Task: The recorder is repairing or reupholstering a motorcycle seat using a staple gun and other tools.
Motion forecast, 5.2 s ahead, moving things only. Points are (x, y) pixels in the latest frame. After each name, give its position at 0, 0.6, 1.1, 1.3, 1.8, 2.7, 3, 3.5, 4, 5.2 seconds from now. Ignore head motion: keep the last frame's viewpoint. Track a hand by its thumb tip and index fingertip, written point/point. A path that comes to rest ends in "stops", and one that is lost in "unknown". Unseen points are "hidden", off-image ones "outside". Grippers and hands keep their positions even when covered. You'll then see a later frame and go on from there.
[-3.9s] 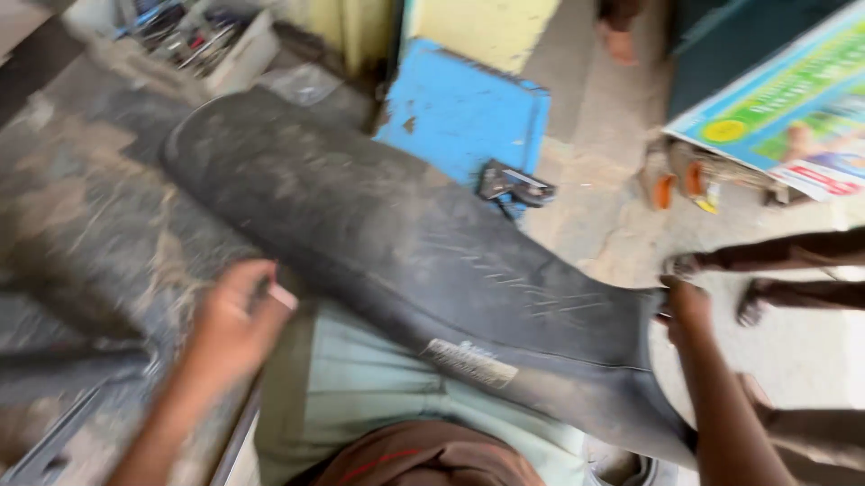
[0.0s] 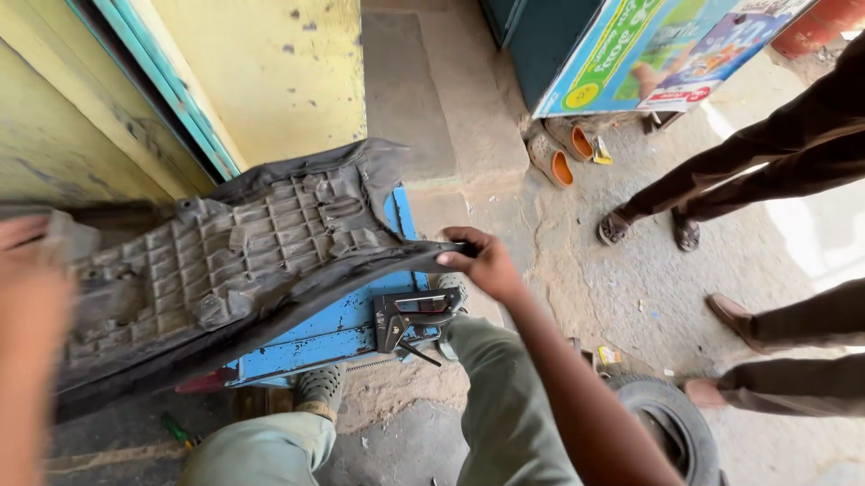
black motorcycle seat: (210, 277) (187, 275) (166, 271) (172, 264) (200, 286) (189, 269) (181, 279) (173, 259) (169, 266) (158, 270)
black staple gun: (412, 317) (427, 316) (488, 415) (509, 381) (518, 355) (556, 261) (511, 215) (351, 167) (350, 187) (350, 187)
right hand: (447, 265)/(446, 244) (381, 353)/(378, 313) (492, 414)/(467, 387) (510, 389)/(493, 371) (518, 368)/(506, 348) (563, 281)/(554, 263) (524, 230)/(516, 209) (351, 204)/(355, 156) (399, 292)/(402, 264) (376, 311)/(414, 272)

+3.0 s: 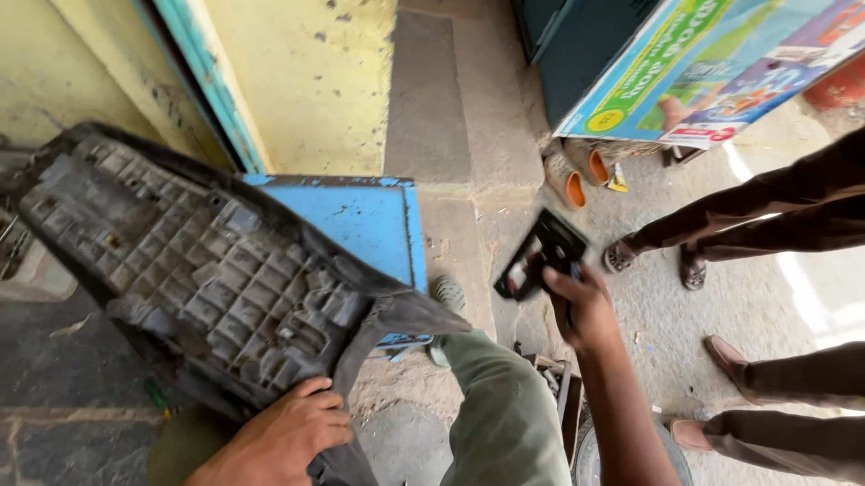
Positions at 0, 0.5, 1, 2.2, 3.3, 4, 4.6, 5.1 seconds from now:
black motorcycle seat: (196, 270) (191, 249) (187, 257) (175, 258) (174, 256) (164, 259) (159, 254) (162, 249)
black staple gun: (541, 257) (381, 181) (378, 201) (378, 201) (373, 200) (468, 208) (369, 343) (360, 324)
left hand: (324, 479)/(346, 442) (336, 458)/(375, 408) (382, 311)/(357, 299) (369, 317)/(355, 309) (369, 314)/(361, 283) (358, 311)/(355, 288) (347, 303)/(353, 285) (348, 301)/(355, 282)
right hand: (547, 271)/(540, 248) (372, 216)/(383, 169) (413, 314)/(418, 286) (386, 330)/(428, 295) (397, 223)/(409, 195) (476, 230)/(471, 230) (371, 369)/(411, 344) (369, 348)/(404, 337)

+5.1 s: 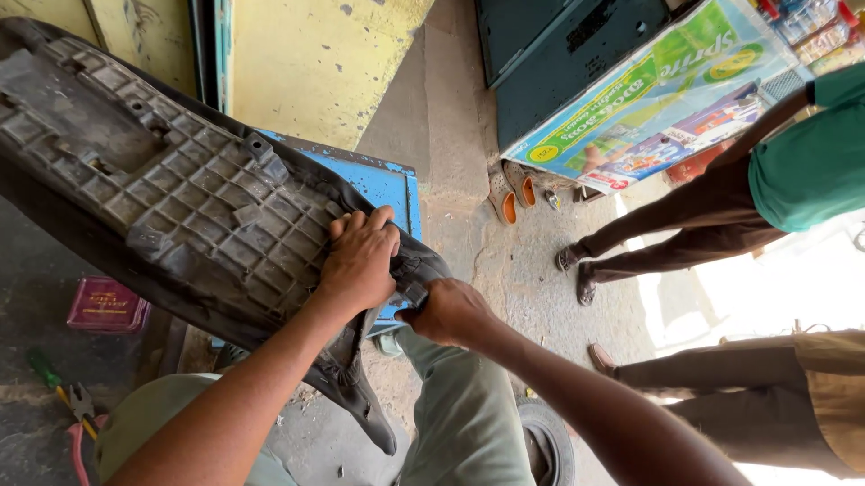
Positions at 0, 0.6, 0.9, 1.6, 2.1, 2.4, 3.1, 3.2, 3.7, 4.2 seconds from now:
black motorcycle seat: (189, 196) (201, 223) (303, 257) (266, 253) (256, 240) (252, 250) (217, 224) (209, 222) (200, 218) (214, 229)
black staple gun: (412, 292) (446, 412) (471, 434) (481, 434) (489, 419) (624, 400) (416, 351) (410, 348) (394, 338) (446, 378)
left hand: (376, 273)/(388, 255) (378, 254)/(382, 246) (359, 350)/(348, 339) (376, 351)/(352, 355) (359, 347)/(347, 352) (360, 347)/(346, 348) (347, 345)/(339, 350) (346, 347)/(338, 353) (338, 335)/(337, 326) (335, 344)/(337, 332)
right hand: (395, 318)/(422, 311) (432, 410)/(430, 381) (449, 452)/(439, 434) (453, 449)/(446, 442) (462, 425)/(451, 413) (557, 412)/(519, 375) (395, 385)/(390, 353) (391, 384)/(389, 348) (383, 374)/(383, 347) (439, 399)/(425, 368)

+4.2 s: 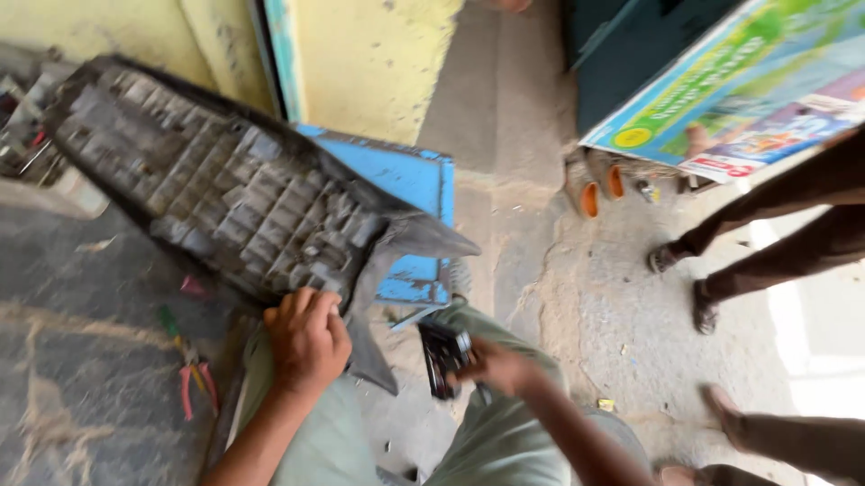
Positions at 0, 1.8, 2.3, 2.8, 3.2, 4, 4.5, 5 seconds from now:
black motorcycle seat: (230, 196) hidden hidden hidden (271, 199) (231, 201) (230, 202) (232, 195)
black staple gun: (445, 356) (443, 375) (446, 378) (466, 362) (433, 338) (396, 349) (396, 349) (392, 340)
right hand: (447, 382)/(441, 351) (430, 400)/(432, 383) (429, 402)/(434, 385) (447, 381)/(456, 367) (401, 369)/(421, 340) (361, 385)/(389, 346) (361, 385)/(391, 354) (366, 378)/(388, 351)

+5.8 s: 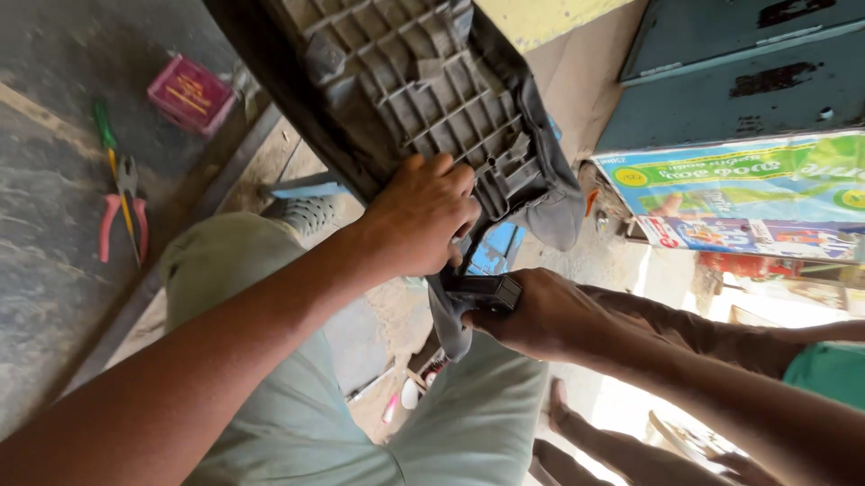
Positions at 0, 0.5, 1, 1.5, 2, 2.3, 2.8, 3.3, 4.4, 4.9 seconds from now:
black motorcycle seat: (406, 81) (414, 76) (411, 48) (438, 94) (465, 141) (395, 77) (390, 42) (373, 54) (382, 54) (430, 84)
black staple gun: (484, 293) (478, 287) (518, 383) (541, 393) (530, 395) (527, 384) (558, 281) (577, 195) (583, 260) (550, 374)
left hand: (449, 262)/(448, 229) (447, 251)/(456, 220) (462, 274)/(467, 227) (449, 263)/(458, 205) (523, 191)/(581, 116) (511, 196)/(563, 125) (512, 195)/(537, 169) (509, 198)/(521, 182) (508, 211)/(553, 173) (512, 207)/(553, 169)
right hand: (470, 324)/(485, 319) (469, 314)/(470, 303) (530, 390)/(511, 376) (565, 399)/(536, 380) (556, 397)/(526, 378) (548, 394)/(521, 370) (550, 301)/(545, 285) (596, 215)/(594, 205) (576, 279)/(569, 271) (542, 405)/(535, 368)

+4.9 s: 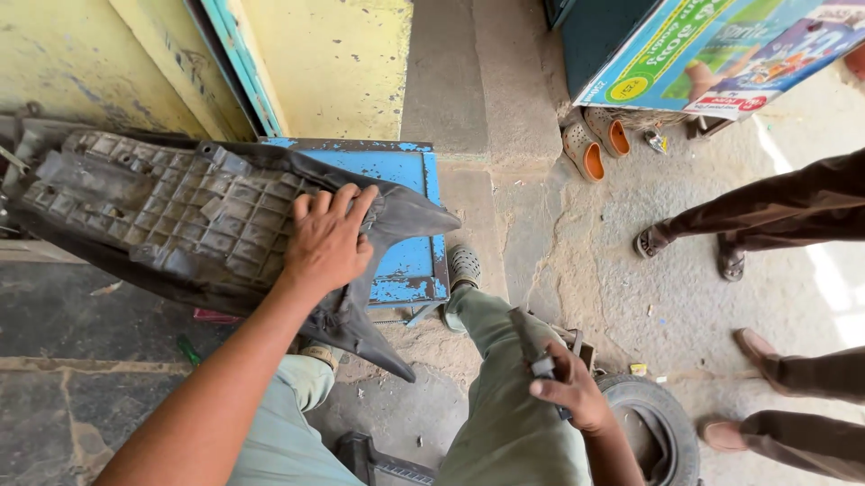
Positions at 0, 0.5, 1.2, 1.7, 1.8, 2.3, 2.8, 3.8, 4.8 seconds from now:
black staple gun: (537, 351) (477, 393) (567, 347) (586, 344) (588, 349) (455, 232) (393, 198) (401, 201) (464, 332)
left hand: (361, 239)/(367, 188) (357, 243)/(351, 190) (360, 235)/(358, 199) (361, 234)/(357, 192) (362, 235)/(356, 194) (364, 233)/(357, 208) (358, 237)/(356, 232) (358, 243)/(359, 214) (376, 248)/(377, 204)
right hand: (535, 387)/(526, 352) (484, 430)/(484, 372) (590, 374)/(556, 345) (594, 354)/(585, 335) (598, 355)/(587, 338) (451, 256)/(458, 229) (407, 217)/(423, 200) (427, 224)/(433, 211) (462, 345)/(463, 336)

